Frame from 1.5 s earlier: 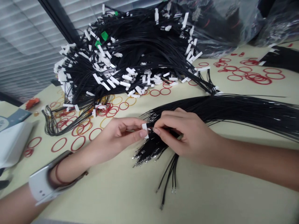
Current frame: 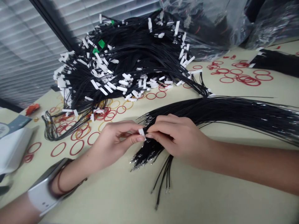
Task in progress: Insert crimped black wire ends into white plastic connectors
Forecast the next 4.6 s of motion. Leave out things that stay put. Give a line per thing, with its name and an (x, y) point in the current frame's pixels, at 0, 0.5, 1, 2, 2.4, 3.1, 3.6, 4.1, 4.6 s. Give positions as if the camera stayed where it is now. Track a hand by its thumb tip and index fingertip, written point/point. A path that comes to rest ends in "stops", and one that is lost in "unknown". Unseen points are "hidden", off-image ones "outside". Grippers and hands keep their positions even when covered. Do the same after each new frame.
white plastic connector: (142, 134) (136, 127) (135, 128) (134, 126) (135, 127) (140, 133) (139, 133) (140, 134) (142, 137)
crimped black wire: hidden hidden (150, 140) (152, 127) (152, 126) (147, 132) (146, 135) (147, 137) (146, 139)
left hand: (145, 137)/(146, 135) (139, 129)/(141, 130) (139, 131)/(142, 130) (137, 129)/(139, 129) (137, 130)/(141, 131) (142, 135)/(146, 134) (143, 135)/(146, 136) (143, 136)/(146, 138) (145, 139)/(150, 140)
right hand: (151, 132)/(150, 136) (155, 138)/(152, 142) (161, 137)/(154, 144) (159, 127)/(159, 132) (160, 126)/(160, 130) (152, 130)/(153, 134) (151, 133)/(149, 135) (151, 135)/(149, 129) (152, 139)/(145, 141)

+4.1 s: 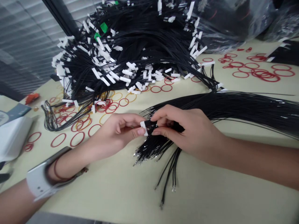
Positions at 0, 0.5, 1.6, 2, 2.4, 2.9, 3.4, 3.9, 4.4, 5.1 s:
white plastic connector: (144, 128) (146, 131) (139, 123) (138, 122) (138, 122) (139, 123) (141, 126) (141, 124) (140, 123) (141, 126)
crimped black wire: hidden hidden (150, 138) (153, 126) (158, 124) (157, 125) (154, 126) (154, 125) (158, 123) (154, 128)
left hand: (147, 130)/(150, 133) (149, 134)/(155, 135) (142, 125)/(146, 126) (142, 126)/(144, 126) (142, 124)/(144, 126) (142, 126)/(145, 126) (144, 127)/(146, 128) (143, 126)/(147, 127) (144, 125)/(146, 127) (144, 129)/(147, 130)
right hand: (156, 129)/(154, 123) (158, 134)/(149, 136) (155, 135)/(154, 140) (160, 126)/(161, 131) (166, 125)/(166, 131) (164, 124)/(164, 131) (161, 125)/(160, 131) (161, 125)/(160, 129) (166, 120)/(162, 125) (159, 127)/(158, 132)

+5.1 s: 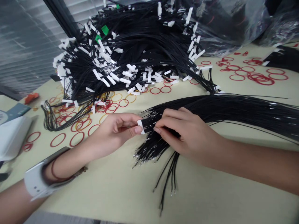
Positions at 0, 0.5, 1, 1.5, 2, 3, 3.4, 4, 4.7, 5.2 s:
white plastic connector: (141, 126) (142, 126) (139, 123) (140, 124) (141, 125) (145, 128) (143, 124) (139, 118) (136, 119) (137, 121)
crimped black wire: hidden hidden (156, 132) (153, 126) (151, 127) (150, 130) (156, 124) hidden hidden hidden
crimped black wire: hidden hidden hidden hidden hidden hidden hidden hidden (149, 133) (156, 119)
left hand: (144, 129)/(146, 130) (145, 128)/(150, 129) (142, 124)/(144, 127) (143, 126)/(145, 127) (144, 127)/(146, 129) (150, 131)/(153, 129) (138, 127)/(154, 122) (143, 119)/(145, 119) (139, 119)/(144, 119) (140, 122)/(145, 123)
right hand: (158, 128)/(157, 133) (162, 126)/(158, 130) (170, 131)/(162, 136) (160, 125)/(161, 130) (158, 127)/(158, 132) (156, 128)/(154, 133) (159, 125)/(160, 129) (166, 136)/(161, 138) (157, 133)/(153, 136) (163, 118)/(161, 123)

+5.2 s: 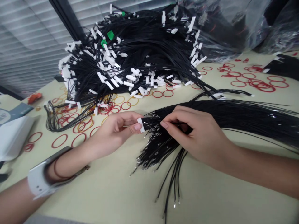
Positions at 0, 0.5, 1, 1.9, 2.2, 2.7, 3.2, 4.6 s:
white plastic connector: (141, 124) (142, 127) (143, 129) (144, 131) (146, 135) (148, 137) (140, 123) (142, 127)
crimped black wire: (159, 123) (159, 124) (159, 126) (158, 127) (156, 129) (156, 134) hidden hidden
left hand: (144, 125)/(149, 126) (145, 128)/(150, 127) (147, 130)/(151, 129) (148, 133)/(153, 131) (148, 135)/(152, 135) (150, 137)/(153, 136) (143, 125)/(147, 121) (144, 128)/(149, 125)
right hand: (166, 122)/(165, 127) (168, 124)/(165, 128) (166, 127)/(166, 132) (165, 128)/(164, 134) (163, 130)/(163, 135) (163, 132)/(162, 137) (172, 134)/(166, 139) (161, 135)/(160, 139)

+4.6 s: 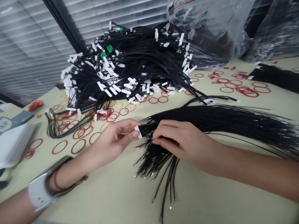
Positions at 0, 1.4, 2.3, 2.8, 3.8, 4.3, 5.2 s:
white plastic connector: (138, 132) (139, 131) (140, 135) (140, 136) (141, 137) (142, 139) (145, 145)
crimped black wire: (151, 142) (155, 131) (155, 131) (154, 133) (153, 136) (151, 139) (151, 143)
left hand: (140, 133)/(145, 130) (141, 132)/(147, 130) (142, 136)/(147, 135) (142, 136)/(146, 136) (144, 138)/(147, 137) (145, 140)/(149, 139) (148, 145)/(150, 145)
right hand: (155, 139)/(154, 143) (161, 131)/(160, 137) (161, 132)/(161, 137) (160, 134)/(161, 139) (159, 136)/(159, 140) (157, 138)/(159, 143) (156, 140)/(159, 145)

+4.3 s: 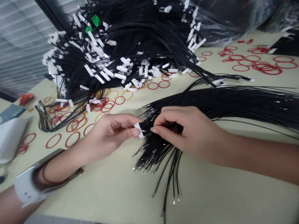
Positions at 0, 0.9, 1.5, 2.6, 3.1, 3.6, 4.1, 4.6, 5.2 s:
white plastic connector: (139, 130) (143, 137) (135, 122) (135, 124) (134, 123) (135, 123) (135, 125) (137, 127) (140, 131)
crimped black wire: hidden hidden hidden (145, 141) (153, 125) (151, 124) (152, 125) (149, 129) (149, 131)
left hand: (142, 131)/(147, 130) (146, 136)/(148, 136) (138, 122)/(142, 122) (138, 124)/(143, 122) (137, 123)/(142, 121) (139, 123)/(145, 122) (140, 125)/(145, 125) (141, 128)/(145, 126) (142, 131)/(147, 130)
right hand: (156, 128)/(159, 133) (155, 131)/(158, 136) (172, 141)/(164, 149) (155, 139)/(153, 146) (162, 126)/(161, 130) (159, 124)/(159, 129) (160, 123)/(158, 130) (157, 127)/(156, 133) (155, 131)/(158, 134)

